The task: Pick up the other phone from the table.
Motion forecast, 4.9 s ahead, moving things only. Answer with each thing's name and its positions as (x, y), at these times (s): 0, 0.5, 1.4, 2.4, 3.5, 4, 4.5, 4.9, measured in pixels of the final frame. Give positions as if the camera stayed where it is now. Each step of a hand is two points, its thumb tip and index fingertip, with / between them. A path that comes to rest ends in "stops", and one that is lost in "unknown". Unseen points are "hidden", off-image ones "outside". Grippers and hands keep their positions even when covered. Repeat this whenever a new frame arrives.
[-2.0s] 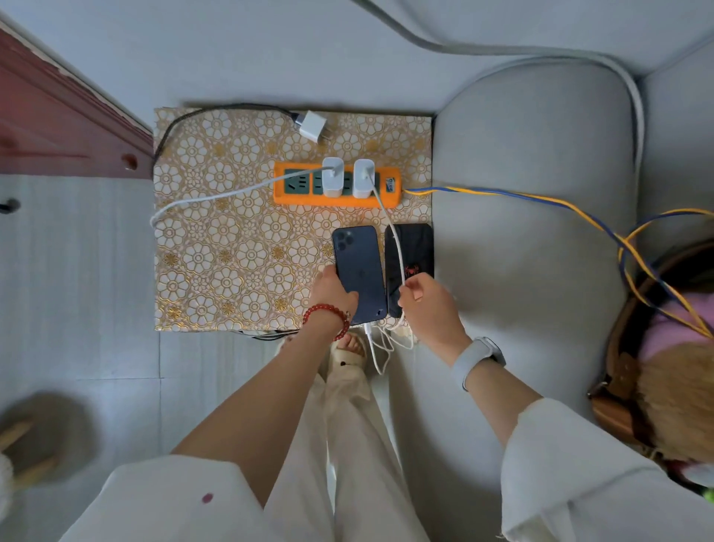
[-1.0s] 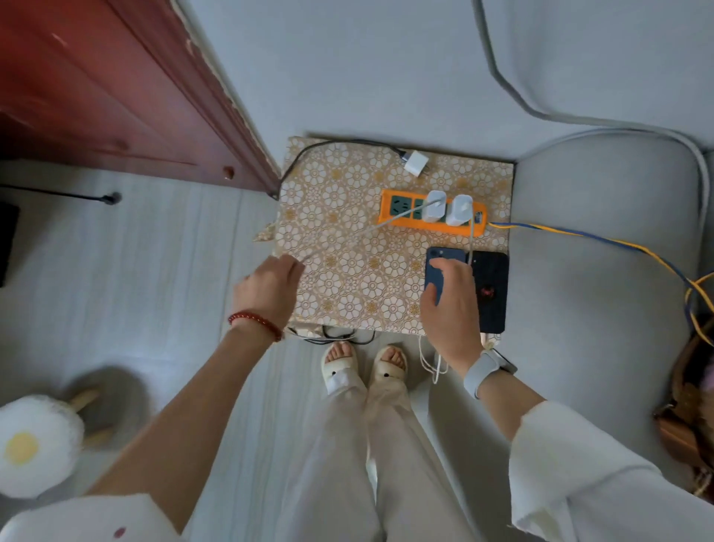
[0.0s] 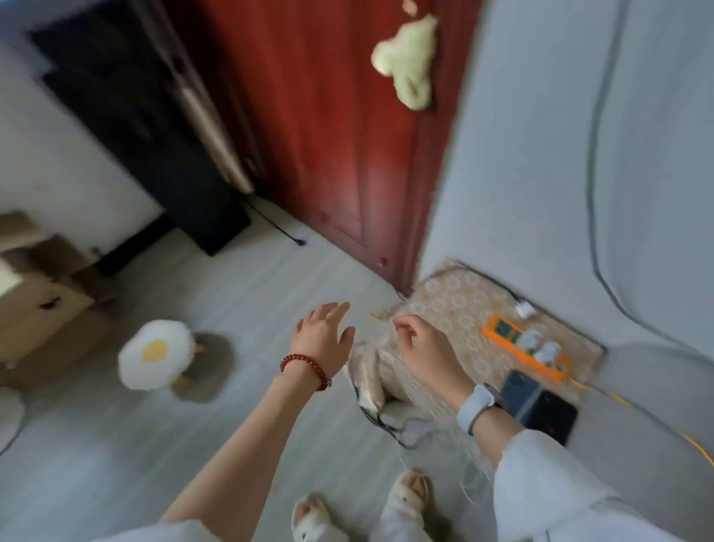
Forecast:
left hand: (350, 324)/(346, 299) outside unknown
right hand: (400, 327)/(392, 320) outside unknown

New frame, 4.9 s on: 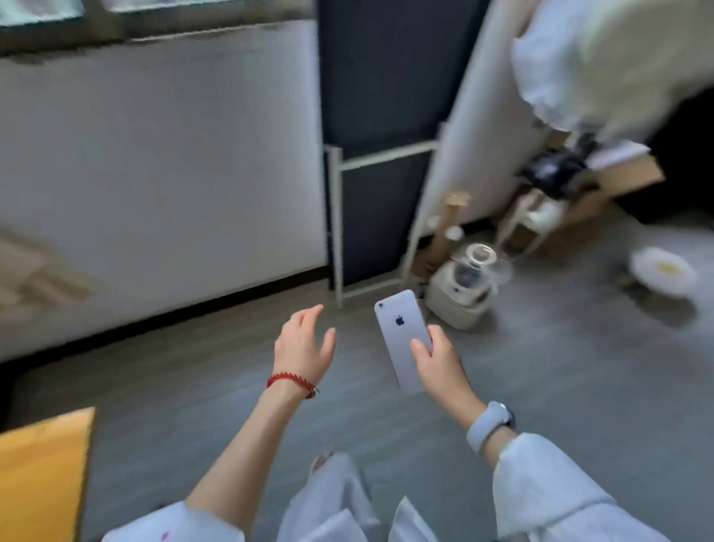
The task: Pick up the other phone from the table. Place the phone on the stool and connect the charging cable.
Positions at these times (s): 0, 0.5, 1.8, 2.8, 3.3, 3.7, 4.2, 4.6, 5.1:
silver iPhone: (405, 341) (635, 291) outside outside outside stops
left hand: (329, 328)/(318, 305) (579, 247)/(573, 234) outside outside outside outside outside outside outside
right hand: (414, 342)/(414, 343) (649, 295)/(645, 298) outside outside outside outside outside outside outside

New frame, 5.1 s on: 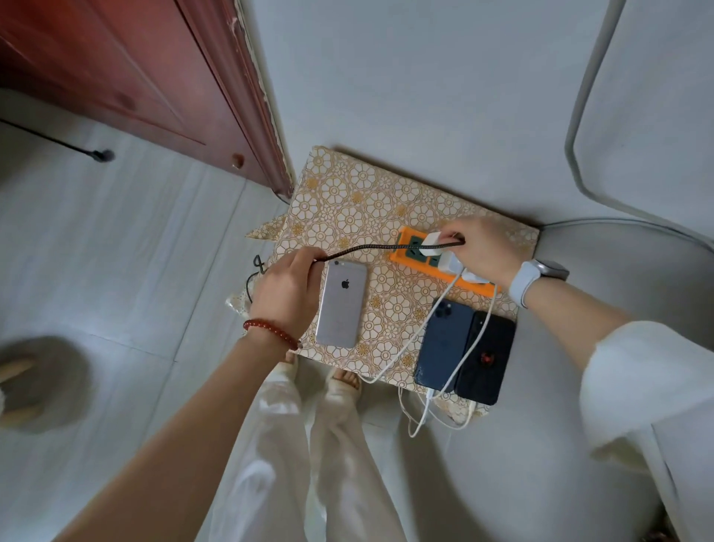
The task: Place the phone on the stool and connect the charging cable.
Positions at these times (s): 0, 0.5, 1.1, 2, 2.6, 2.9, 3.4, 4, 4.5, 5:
black braided charging cable: (346, 251) (357, 274) (355, 275) (343, 268) (333, 236) (323, 276) (269, 285) (284, 398) (80, 339) (178, 389)
left hand: (316, 256)/(319, 250) (321, 286)/(325, 284) (321, 286)/(326, 285) (307, 283)/(314, 281) (298, 258)/(304, 253) (290, 297)/(291, 293) (259, 305)/(261, 311) (221, 456)/(265, 407) (92, 378)/(93, 393) (185, 486)/(209, 431)
right hand: (455, 242)/(439, 244) (456, 254)/(451, 259) (452, 253)/(448, 241) (450, 249)/(439, 240) (444, 243)/(435, 250) (445, 245)/(437, 251) (357, 351)/(360, 305) (312, 372)/(285, 387) (202, 498)/(209, 524) (239, 479)/(236, 491)

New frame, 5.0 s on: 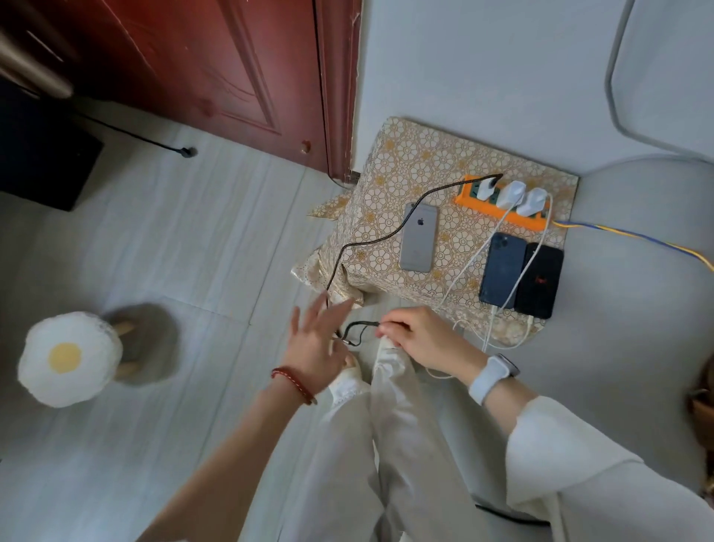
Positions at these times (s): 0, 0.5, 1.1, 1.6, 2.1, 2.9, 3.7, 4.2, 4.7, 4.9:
black braided charging cable: (338, 259) (278, 285) (298, 307) (276, 297) (296, 297) (283, 287) (325, 293) (327, 287) (363, 243) (381, 251)
left hand: (336, 338)/(350, 300) (294, 317)/(301, 300) (266, 324)/(268, 305) (243, 324)/(256, 316) (362, 360)/(379, 326) (249, 302)/(255, 300) (365, 321)/(373, 334) (372, 329)/(380, 342) (373, 282)/(372, 243) (377, 255)/(378, 242)
right hand: (381, 323)/(376, 335) (427, 333)/(423, 349) (426, 328)/(416, 341) (431, 336)/(435, 352) (400, 339)/(397, 353) (455, 342)/(464, 359) (421, 304)/(414, 293) (415, 283)/(416, 281) (432, 289)/(425, 289) (430, 282)/(419, 282)

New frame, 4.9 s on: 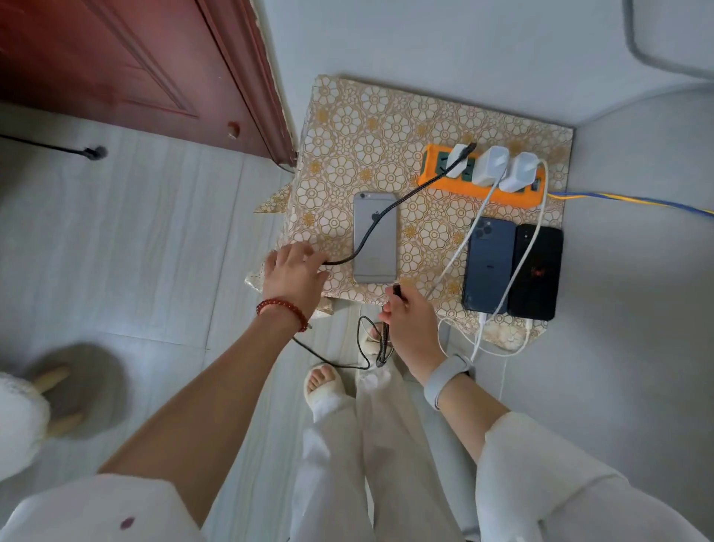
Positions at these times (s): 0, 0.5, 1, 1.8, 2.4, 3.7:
silver iPhone: (375, 237) (375, 237) (380, 237) (365, 261) (370, 254) (388, 255)
black braided charging cable: (326, 264) (297, 198) (290, 196) (294, 194) (295, 193) (300, 190)
left hand: (323, 269)/(323, 251) (304, 217)/(295, 206) (358, 262)/(353, 258) (363, 281)/(362, 283) (368, 272)/(369, 277) (384, 277)/(382, 284)
right hand: (395, 297)/(381, 300) (395, 269)/(388, 266) (384, 277)/(378, 277) (395, 303)/(386, 306) (386, 302)/(391, 326) (391, 311)/(387, 319)

